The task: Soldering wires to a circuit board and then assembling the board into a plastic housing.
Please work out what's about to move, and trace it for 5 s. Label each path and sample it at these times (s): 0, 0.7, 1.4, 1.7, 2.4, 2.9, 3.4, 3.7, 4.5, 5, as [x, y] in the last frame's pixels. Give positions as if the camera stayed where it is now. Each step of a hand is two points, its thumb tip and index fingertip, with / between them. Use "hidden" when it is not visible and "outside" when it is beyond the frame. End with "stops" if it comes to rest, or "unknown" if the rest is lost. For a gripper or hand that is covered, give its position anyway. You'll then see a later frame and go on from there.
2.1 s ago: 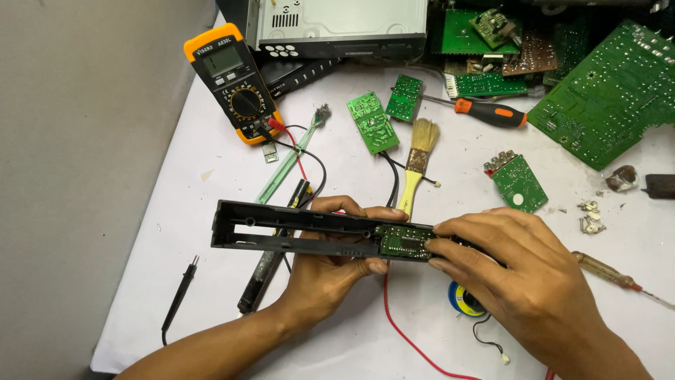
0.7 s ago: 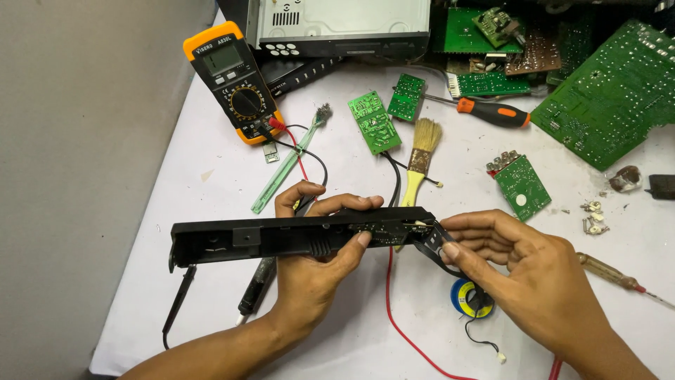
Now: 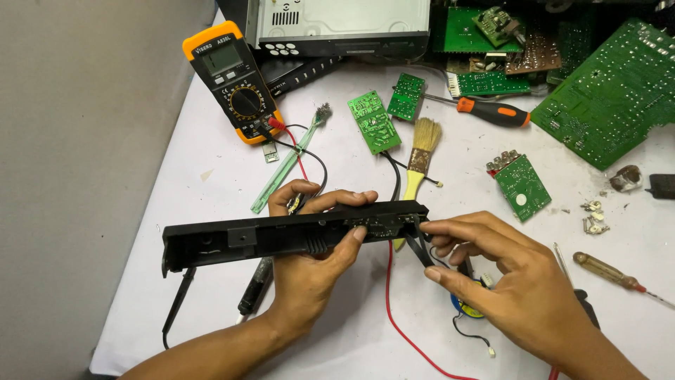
long black plastic housing: [295, 235] [300, 232] [306, 215] [312, 209] [286, 211] [283, 230] [290, 231] [341, 199] [383, 238] [353, 208]
narrow green circuit board with black cables: [380, 226] [381, 227] [379, 234] [377, 230] [357, 223] [366, 234] [368, 246] [377, 253] [388, 290] [366, 253]
small wired audio jack board: hidden hidden hidden hidden hidden hidden hidden hidden [427, 271] [399, 216]
left hand: [361, 226]/[316, 196] [362, 228]/[318, 191] [363, 230]/[319, 191] [367, 230]/[332, 194] [363, 225]/[340, 207] [370, 238]/[331, 216] [377, 248]/[384, 217] [386, 255]/[373, 219] [387, 285]/[408, 256] [363, 247]/[367, 221]
right hand: [432, 275]/[424, 230] [440, 245]/[438, 226] [432, 258]/[419, 222] [426, 261]/[418, 225] [402, 283]/[414, 265] [430, 259]/[407, 242] [421, 271]/[406, 260] [421, 280]/[406, 267] [411, 243]/[417, 224] [559, 171]/[557, 160]

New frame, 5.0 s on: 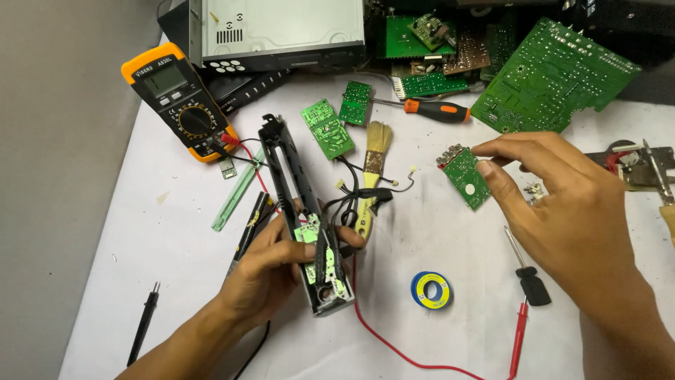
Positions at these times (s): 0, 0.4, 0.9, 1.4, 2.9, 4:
long black plastic housing: [304, 216] [247, 196] [195, 171] [242, 196] [298, 214] [288, 208]
narrow green circuit board with black cables: [321, 259] [262, 235] [227, 210] [258, 245] [313, 267] [303, 263]
small wired audio jack board: [349, 218] [318, 211] [264, 188] [307, 210] [442, 192] [426, 187]
left hand: [315, 253]/[320, 227] [248, 231]/[272, 179] [207, 203]/[230, 151] [244, 237]/[269, 177] [307, 265]/[328, 208] [295, 259]/[318, 201]
right hand: [483, 162]/[481, 152] [491, 167]/[491, 147] [417, 220]/[412, 203] [368, 255]/[356, 215] [436, 209]/[449, 184] [430, 216]/[445, 181]

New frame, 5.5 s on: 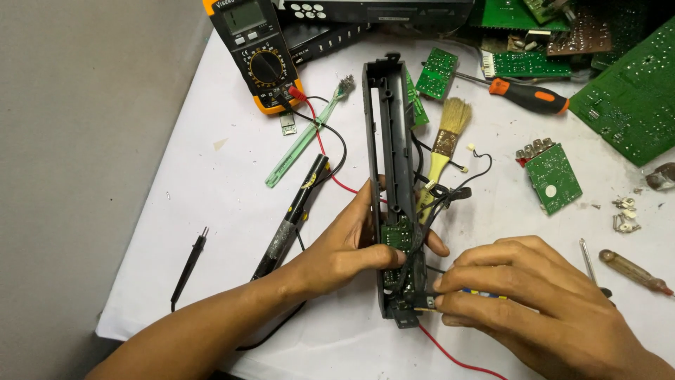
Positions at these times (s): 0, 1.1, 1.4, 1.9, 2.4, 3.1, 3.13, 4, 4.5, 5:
long black plastic housing: [394, 190] [408, 212] [411, 214] [412, 210] [407, 210] [408, 214] [408, 214] [430, 223] [414, 197] [410, 190]
narrow green circuit board with black cables: [399, 262] [406, 280] [406, 280] [404, 275] [402, 274] [407, 274] [407, 273] [429, 289] [461, 287] [448, 234]
small wired audio jack board: [424, 302] [449, 294] [459, 313] [466, 327] [454, 325] [464, 278] [466, 276] [481, 317] [568, 313] [536, 275]
left hand: [401, 256]/[418, 203] [407, 275]/[434, 218] [415, 278]/[438, 215] [417, 276]/[432, 222] [415, 272]/[435, 213] [412, 267]/[431, 210] [414, 268]/[431, 214] [428, 269]/[443, 222] [403, 220]/[426, 208] [393, 216]/[428, 207]
right hand: [457, 321]/[441, 306] [481, 320]/[468, 294] [490, 329]/[483, 291] [524, 366]/[480, 323] outside/[465, 319] [502, 295]/[473, 278] [501, 291]/[471, 273] [447, 327]/[437, 287] [517, 313]/[513, 296] [501, 281]/[508, 261]

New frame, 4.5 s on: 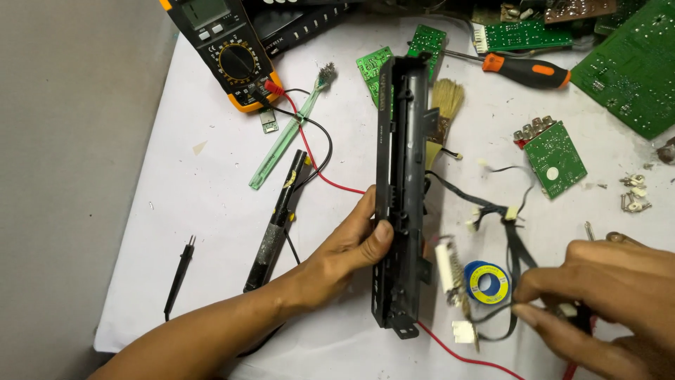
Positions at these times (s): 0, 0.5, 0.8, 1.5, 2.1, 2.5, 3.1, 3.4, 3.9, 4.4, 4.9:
long black plastic housing: [401, 196] [396, 189] [396, 195] [390, 192] [393, 191] [392, 192] [392, 192] [391, 191] [388, 184] [407, 187] [416, 189]
narrow green circuit board with black cables: [456, 290] [442, 229] stops
small wired audio jack board: [573, 312] [539, 268] [484, 280] [431, 299] [422, 292] [417, 294] [416, 296] [416, 295] [416, 292] [429, 290] [429, 289]
left hand: [388, 224]/[416, 205] [377, 220]/[417, 205] [385, 226]/[411, 180] [390, 236]/[408, 187] [391, 231]/[408, 185] [392, 232]/[406, 190] [392, 239]/[408, 188] [395, 245]/[407, 194] [402, 254]/[403, 205] [414, 293]/[424, 195] [421, 288]/[430, 207]
right hand: [518, 313]/[513, 295] [501, 276]/[508, 254] [505, 283]/[484, 272] [454, 320]/[439, 291] [465, 318]/[438, 297] [480, 338]/[431, 305] [489, 362]/[429, 309] [489, 355]/[431, 310] outside/[425, 306] [490, 317]/[441, 296] [478, 304]/[433, 292]

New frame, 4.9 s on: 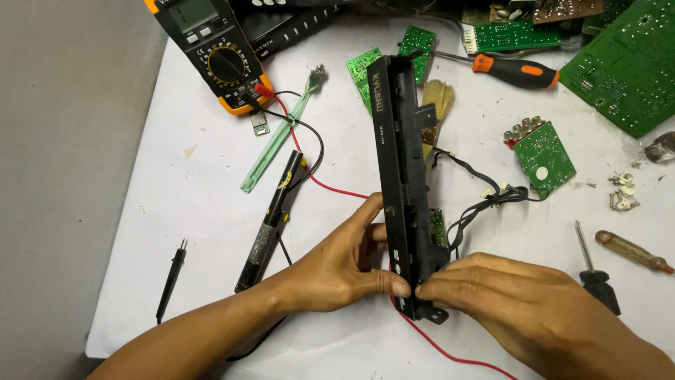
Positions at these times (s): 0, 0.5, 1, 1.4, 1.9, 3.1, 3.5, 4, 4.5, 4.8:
long black plastic housing: [405, 190] [349, 172] [317, 203] [304, 219] [297, 250] [289, 261] [294, 201] [375, 160] [393, 161] [415, 160]
small wired audio jack board: [419, 290] [427, 268] [434, 268] [433, 269] [435, 268] [427, 263] [419, 259] [410, 259] [410, 264] [414, 264]
left hand: [410, 290]/[419, 208] [403, 274]/[395, 207] [419, 283]/[407, 240] [421, 282]/[406, 249] [422, 287]/[396, 256] [410, 275]/[377, 229] [411, 264]/[408, 227] [377, 239]/[372, 156] [389, 245]/[383, 159] [393, 251]/[404, 164]
right hand: [467, 305]/[423, 293] [445, 276]/[465, 259] [463, 278]/[453, 264] [466, 281]/[447, 273] [453, 292]/[452, 261] [445, 284]/[440, 259] [428, 278]/[435, 252] [464, 259]/[465, 212] [429, 285]/[421, 258] [428, 280]/[424, 254]

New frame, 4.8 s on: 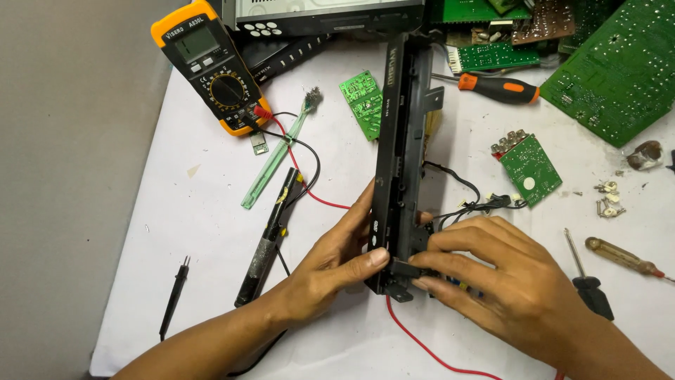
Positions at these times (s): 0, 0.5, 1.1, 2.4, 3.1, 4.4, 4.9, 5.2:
long black plastic housing: [401, 171] [415, 174] [417, 172] [382, 121] [408, 151] [409, 152] [430, 144] [455, 144]
small wired audio jack board: [405, 269] [411, 280] [405, 286] [443, 244] [483, 246] [473, 239] [475, 251] [474, 255]
left hand: [382, 256]/[393, 175] [384, 254]/[394, 179] [394, 264]/[395, 184] [427, 236]/[416, 161] [477, 249]/[470, 197] [463, 252]/[448, 211] [470, 260]/[468, 202] [471, 272]/[457, 190]
right hand: [418, 284]/[414, 259] [426, 291]/[423, 272] [416, 294]/[416, 275] [487, 268]/[461, 256] [507, 277]/[495, 263] [499, 259]/[483, 246] [488, 263]/[495, 256] [497, 268]/[489, 255]

